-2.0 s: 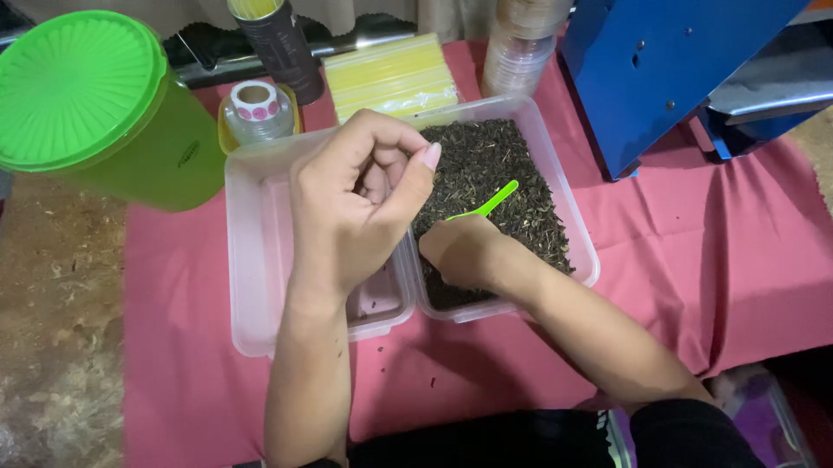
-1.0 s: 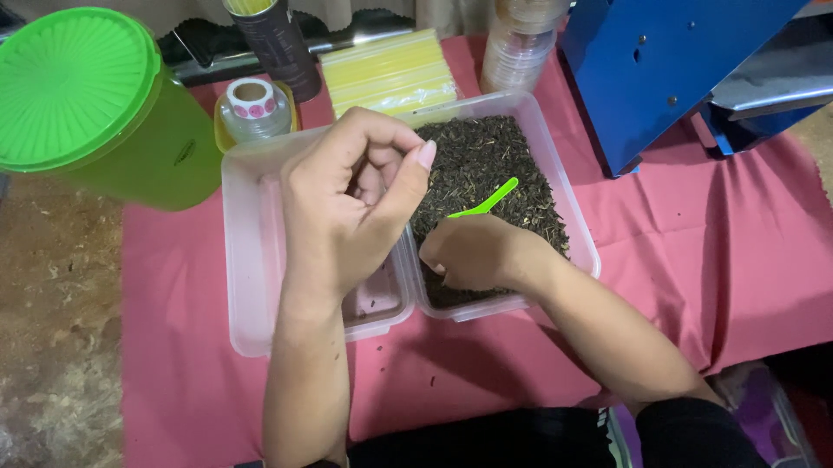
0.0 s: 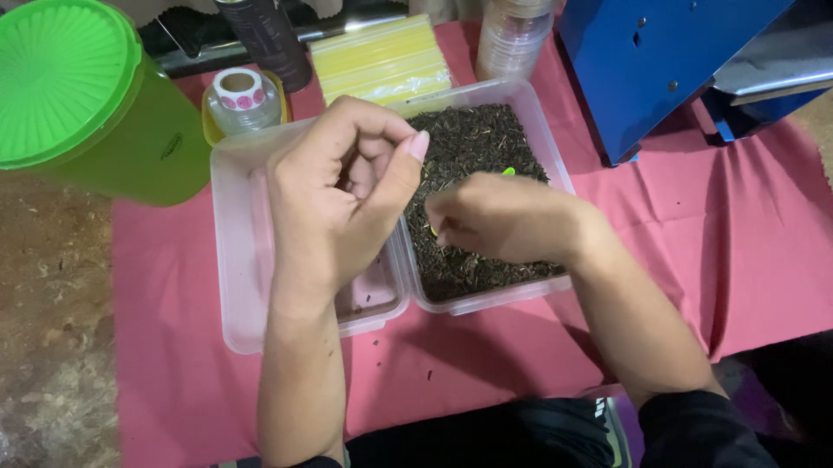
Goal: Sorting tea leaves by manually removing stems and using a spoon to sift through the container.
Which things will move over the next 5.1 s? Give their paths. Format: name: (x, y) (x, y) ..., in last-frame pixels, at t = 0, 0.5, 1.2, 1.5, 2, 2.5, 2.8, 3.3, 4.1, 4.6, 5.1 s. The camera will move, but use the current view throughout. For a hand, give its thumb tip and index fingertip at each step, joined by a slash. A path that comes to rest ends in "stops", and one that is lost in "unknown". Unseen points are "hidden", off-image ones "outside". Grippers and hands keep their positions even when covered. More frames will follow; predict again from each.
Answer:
thin light-brown tea stem: hidden (486, 142) (482, 163) (488, 164) (497, 167) (491, 175) (486, 178) (473, 171) (464, 174) (456, 175) (456, 180)
left hand: (418, 137)/(408, 150) (455, 164)/(456, 143) (470, 173)/(465, 160) (472, 177)/(469, 169) (476, 181)/(475, 195) (462, 169)/(461, 189) (457, 173)/(457, 191) (444, 166)/(445, 186) (437, 169)/(429, 199) (430, 167)/(423, 196) (424, 178)/(431, 202)
right hand: (444, 238)/(456, 237) (491, 147)/(508, 134) (491, 162)/(508, 148) (489, 168)/(507, 152) (625, 205)/(603, 180) (563, 240)/(548, 216) (557, 229)/(548, 223) (560, 224)/(548, 216) (475, 203)/(477, 194) (467, 207)/(464, 193) (476, 198)/(482, 183)

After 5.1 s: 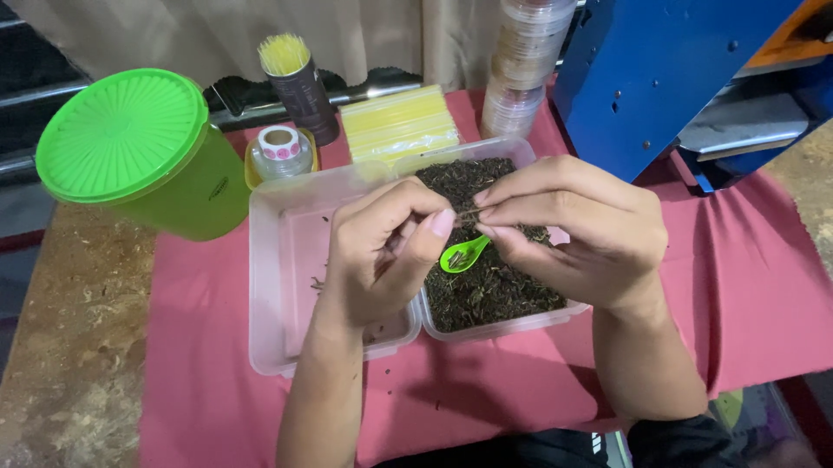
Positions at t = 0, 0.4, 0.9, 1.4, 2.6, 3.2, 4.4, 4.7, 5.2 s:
thin light-brown tea stem: (466, 214) (468, 215) (464, 215) (462, 210) (414, 179) (419, 182) (439, 178) (459, 199) (468, 192)
short dark tea stem: hidden (478, 203) (474, 205) hidden (514, 137) (503, 146) (492, 175) (458, 187) hidden
left hand: (442, 212)/(446, 231) (442, 213)/(453, 227) (440, 210)/(443, 232) (445, 212)/(436, 232) (405, 189)/(421, 203) (410, 185)/(426, 198) (434, 190)/(417, 189) (442, 195)/(436, 189) (454, 195)/(453, 199)
right hand: (481, 228)/(486, 217) (485, 212)/(496, 206) (479, 213)/(490, 208) (464, 223)/(473, 214) (528, 148)/(515, 163) (513, 144)/(502, 180) (511, 171)/(511, 173) (470, 201)/(481, 193) (486, 192)/(494, 198)

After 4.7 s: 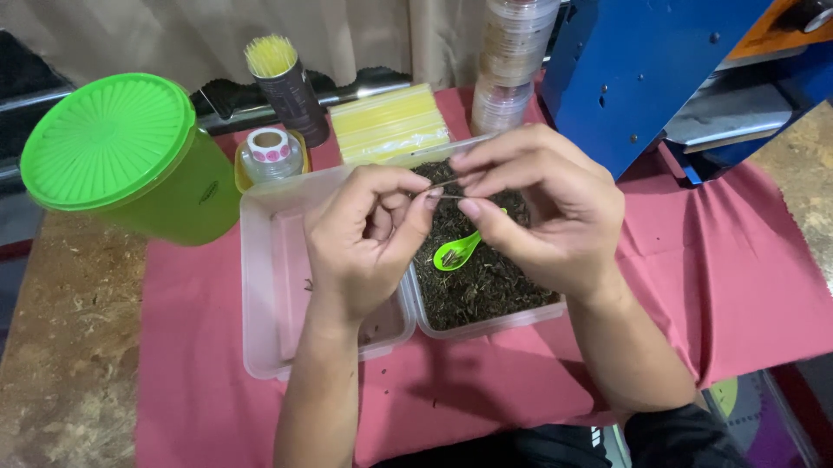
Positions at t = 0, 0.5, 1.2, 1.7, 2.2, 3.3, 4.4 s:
thin light-brown tea stem: (448, 196) (457, 189) (473, 197) (438, 185) (419, 168) (417, 161) (425, 162)
short dark tea stem: (446, 183) hidden hidden hidden (475, 158) (477, 155) (467, 156)
left hand: (431, 193)/(425, 187) (443, 192)/(442, 196) (467, 210)/(452, 220) (444, 195)/(433, 193) (432, 190)/(416, 192) (423, 181)/(439, 177) (428, 186)/(443, 187)
right hand: (458, 198)/(469, 189) (475, 188)/(483, 194) (483, 194)/(486, 168) (463, 165)/(463, 165) (467, 178)/(469, 158) (476, 170)/(465, 156) (464, 178)/(467, 170)

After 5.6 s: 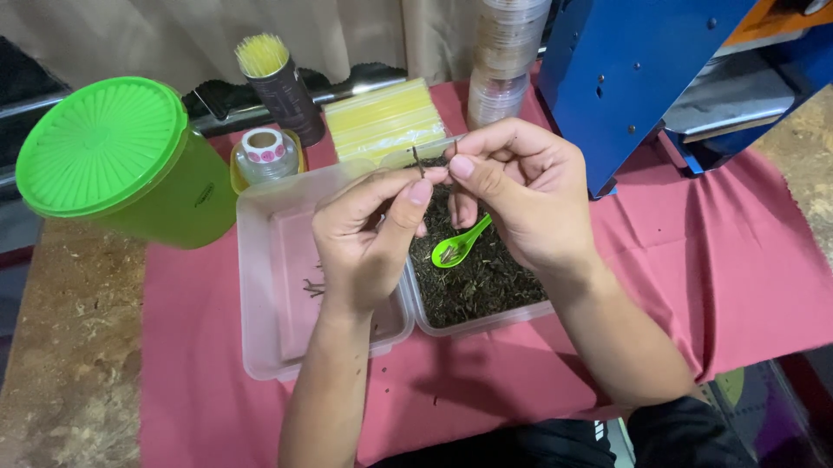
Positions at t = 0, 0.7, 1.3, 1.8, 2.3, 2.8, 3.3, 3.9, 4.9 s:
thin light-brown tea stem: (418, 161) (417, 159) (410, 163) (424, 165) (425, 160) (478, 193) (476, 190) (476, 191) hidden
short dark tea stem: (456, 147) (448, 147) (461, 142) (483, 151) (479, 201) hidden hidden hidden hidden
left hand: (424, 185)/(438, 173) (423, 181)/(433, 176) (412, 178)/(417, 178) (426, 182)/(415, 188) (440, 189)/(424, 193) (462, 203)/(463, 200) (456, 199)/(458, 200) (456, 202)/(458, 202) (446, 202)/(449, 211)
right hand: (453, 164)/(455, 156) (454, 159)/(453, 145) (453, 163)/(460, 150) (457, 173)/(476, 161) (492, 202)/(486, 201) (500, 196)/(514, 202) (507, 196)/(517, 203) (504, 196)/(520, 203) (459, 179)/(464, 180)

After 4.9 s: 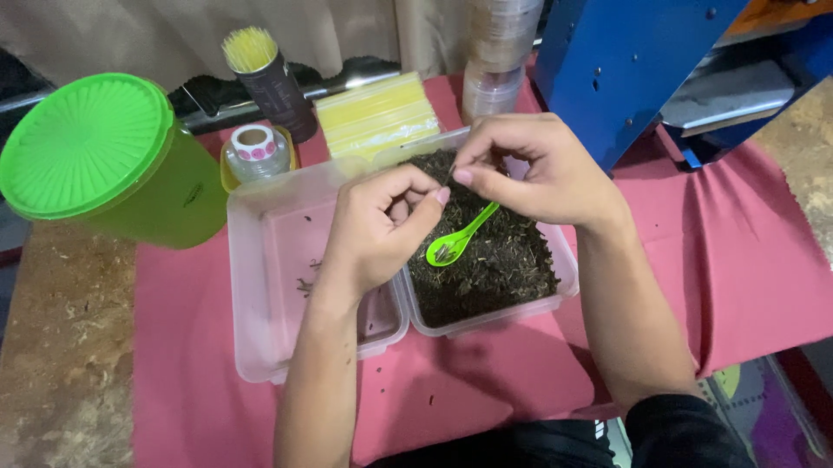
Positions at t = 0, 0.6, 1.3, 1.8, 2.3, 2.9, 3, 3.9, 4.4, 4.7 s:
small green plastic spoon: (462, 235) (462, 235) (462, 235) (464, 233) (462, 228) (463, 211) (464, 211) (460, 212) (466, 225) (463, 229)
left hand: (438, 198)/(442, 206) (419, 171)/(423, 170) (401, 169)/(406, 178) stops
right hand: (452, 174)/(457, 175) (483, 169)/(480, 173) (503, 196)/(505, 196) (498, 205)/(498, 201) (488, 208)/(484, 208) (491, 180)/(479, 181) (490, 179)/(479, 179) (485, 181)/(480, 179) (485, 197)/(482, 195) (488, 197)/(482, 194)

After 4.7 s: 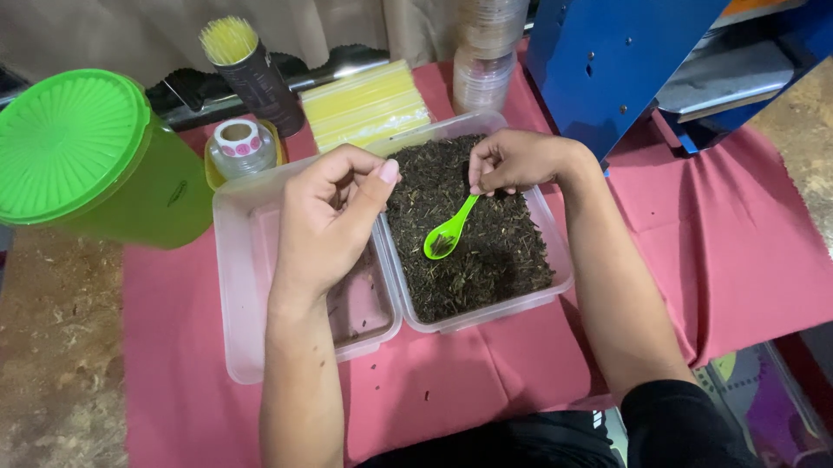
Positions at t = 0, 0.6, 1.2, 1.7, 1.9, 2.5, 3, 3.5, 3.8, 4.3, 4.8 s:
left hand: (390, 166)/(396, 177) (390, 166)/(394, 177) (407, 172)/(410, 182) (397, 168)/(400, 179) (393, 167)/(396, 176) (393, 168)/(396, 179) (403, 170)/(406, 182) (418, 169)/(410, 191) (424, 171)/(417, 190) stops
right hand: (482, 190)/(476, 186) (468, 205)/(469, 198) (465, 208)/(472, 199) (466, 201)/(471, 195) (473, 197)/(475, 195) (477, 177)/(472, 174) (479, 179)/(472, 174) (520, 207)/(516, 198) (539, 250)/(530, 249) (537, 265)/(538, 270) (531, 256)/(536, 261)

